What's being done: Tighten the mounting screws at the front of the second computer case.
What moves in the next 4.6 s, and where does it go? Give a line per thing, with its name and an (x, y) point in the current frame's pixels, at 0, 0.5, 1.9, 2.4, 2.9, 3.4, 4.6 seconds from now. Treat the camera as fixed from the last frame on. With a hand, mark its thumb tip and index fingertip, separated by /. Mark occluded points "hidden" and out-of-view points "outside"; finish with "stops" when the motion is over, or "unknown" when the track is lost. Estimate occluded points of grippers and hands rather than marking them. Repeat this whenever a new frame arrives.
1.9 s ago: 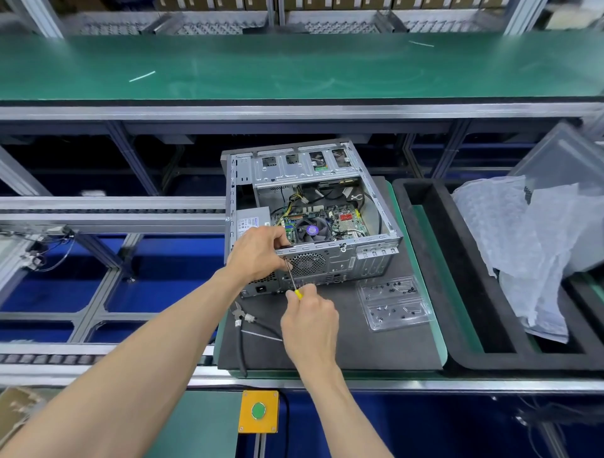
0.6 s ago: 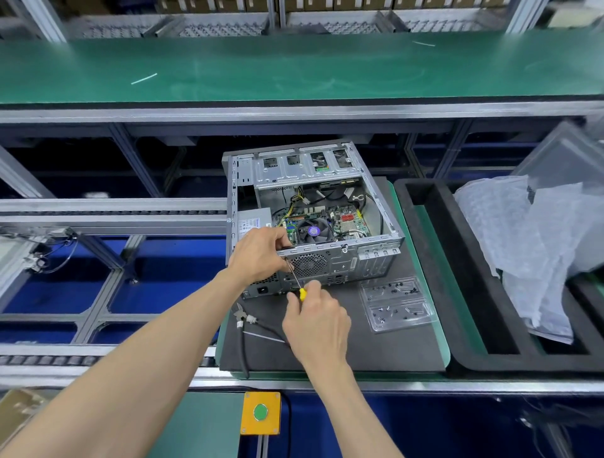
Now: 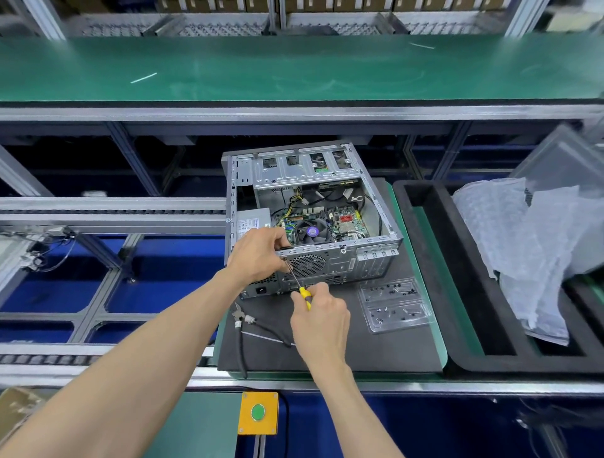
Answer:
yellow and black screwdriver: (304, 293) (301, 294) (299, 298) (302, 300) (420, 311) (426, 317) (425, 316)
left hand: (291, 270)/(282, 252) (290, 271)/(281, 253) (290, 272)/(283, 254) (290, 269)/(285, 252) (380, 294)/(386, 290) (400, 286)/(402, 290) (366, 293)/(381, 285)
right hand: (297, 290)/(306, 298) (295, 291)/(301, 307) (299, 283)/(296, 299) (298, 286)/(295, 300) (404, 312)/(405, 312) (412, 313)/(421, 306) (411, 316)/(420, 305)

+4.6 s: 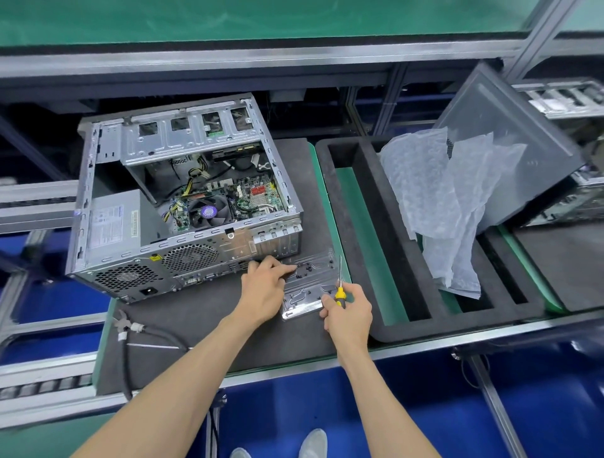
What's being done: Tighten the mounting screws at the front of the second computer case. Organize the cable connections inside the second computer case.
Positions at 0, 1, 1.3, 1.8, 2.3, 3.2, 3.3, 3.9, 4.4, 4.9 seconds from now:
yellow and black screwdriver: (341, 294) (343, 293) (342, 293) (342, 293) (338, 296) (246, 298) (242, 297) stops
black cable bundle with connectors: (232, 168) (232, 168) (232, 168) (232, 168) (232, 168) (232, 168) (232, 168) (232, 168) (237, 210) (238, 198)
left hand: (277, 277)/(295, 265) (285, 291)/(291, 291) (277, 296)/(286, 297) (294, 291)/(293, 298) (281, 293)/(282, 294) (226, 304)/(234, 290) (226, 297)/(233, 283) (206, 206)/(202, 198) (231, 224)/(237, 207) (231, 191)/(213, 191)
right hand: (325, 296)/(335, 282) (326, 296)/(333, 281) (327, 296)/(333, 282) (327, 296)/(333, 283) (325, 301)/(326, 288) (251, 296)/(242, 301) (250, 276)/(241, 279) (243, 194)/(234, 195) (251, 209)/(245, 207) (236, 174)/(237, 175)

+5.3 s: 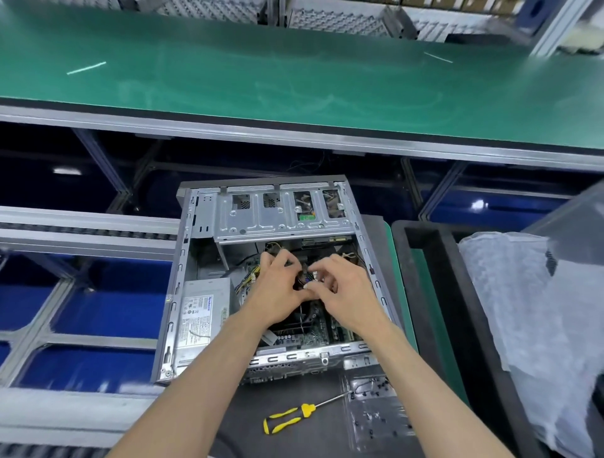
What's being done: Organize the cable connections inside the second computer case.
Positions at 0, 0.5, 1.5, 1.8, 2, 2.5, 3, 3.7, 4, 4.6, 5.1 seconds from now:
left hand: (321, 287)/(299, 281) (326, 300)/(294, 289) (299, 266)/(277, 279) stops
right hand: (309, 281)/(309, 271) (320, 285)/(327, 287) (324, 317)/(318, 320) (329, 323)/(319, 328) (324, 326)/(319, 326) (322, 333)/(322, 329) (321, 338)/(319, 329) (321, 337)/(320, 330) (322, 337)/(321, 331) (323, 340)/(320, 330) (326, 338)/(324, 319)

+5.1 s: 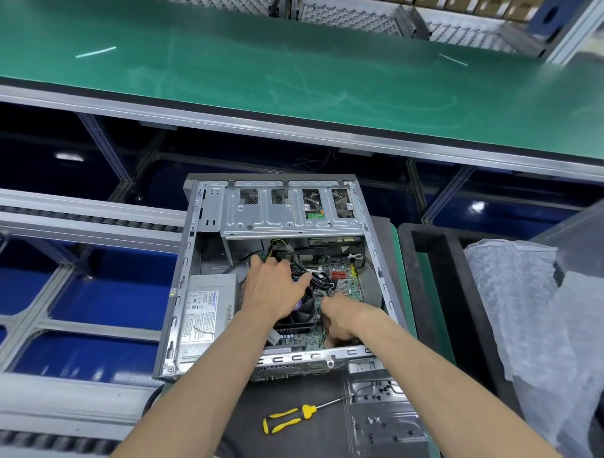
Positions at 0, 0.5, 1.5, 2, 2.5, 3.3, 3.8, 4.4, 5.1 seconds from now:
black cable bundle with connectors: (321, 281) (328, 274) (317, 264) (332, 268) (341, 258) stops
left hand: (307, 268)/(284, 280) (314, 267)/(293, 276) (302, 265)/(297, 243) (335, 253)/(336, 255) (335, 254)/(342, 259) (346, 257)/(343, 248) (346, 255)/(341, 247) (347, 254)/(341, 249) (348, 251)/(351, 253)
right hand: (329, 339)/(328, 320) (345, 288)/(341, 278) (326, 272)/(328, 260) (321, 269)/(322, 255) (337, 261)/(340, 269) (343, 254)/(349, 249) (343, 257)/(335, 258) (343, 253)/(334, 256) (353, 250)/(343, 249)

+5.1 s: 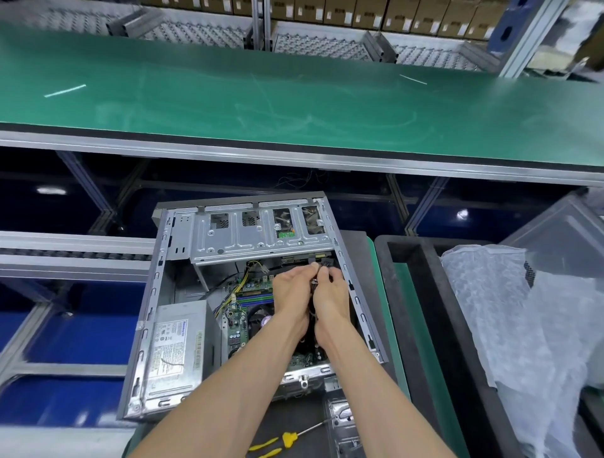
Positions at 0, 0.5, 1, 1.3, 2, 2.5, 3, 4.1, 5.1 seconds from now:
black cable bundle with connectors: (317, 274) (318, 271) (318, 270) (319, 267) (320, 270) (315, 271) (317, 272) (317, 273) (312, 303)
left hand: (320, 268)/(322, 270) (326, 270)/(330, 269) (319, 273)/(314, 268) (314, 270)/(318, 256) (320, 261)/(322, 263) (322, 264)/(321, 265) (326, 267)/(324, 270) (322, 267)/(325, 268) (319, 330)/(319, 319)
right hand: (324, 266)/(315, 266) (327, 262)/(311, 265) (322, 266)/(326, 253) (317, 271)/(315, 256) (324, 266)/(315, 260) (320, 265)/(308, 264) (324, 265)/(314, 262) (320, 260)/(315, 260) (305, 287)/(310, 286)

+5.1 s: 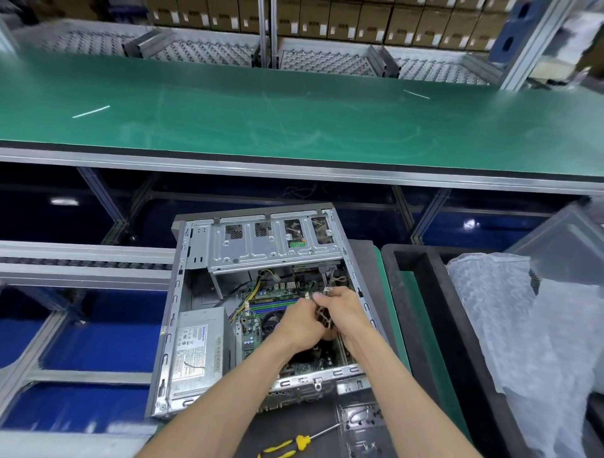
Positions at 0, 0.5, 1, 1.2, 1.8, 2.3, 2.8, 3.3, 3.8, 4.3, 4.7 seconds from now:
black cable bundle with connectors: (324, 310) (318, 318) (326, 278) (320, 280) stops
yellow and black power cable: (259, 284) (259, 284) (262, 278) (267, 278) (263, 278) (263, 278) (283, 281) (283, 284) (288, 288) (283, 280) (276, 278)
left hand: (330, 335)/(329, 325) (318, 324)/(317, 309) (275, 283)/(273, 286) (280, 281)/(278, 289) (273, 268)/(267, 264) (266, 280)/(272, 284) (276, 286)/(288, 284) (281, 293)/(276, 302) (288, 294)/(288, 297) (283, 280)/(275, 287) (263, 281)/(257, 287)
right hand: (316, 294)/(321, 294) (319, 312)/(335, 292) (325, 327)/(317, 304) (309, 328)/(299, 304) (302, 319)/(299, 285) (315, 309)/(310, 299) (306, 317)/(307, 318) (307, 306)/(300, 286) (301, 278)/(302, 281) (307, 290)/(301, 286) (308, 287)/(301, 294)

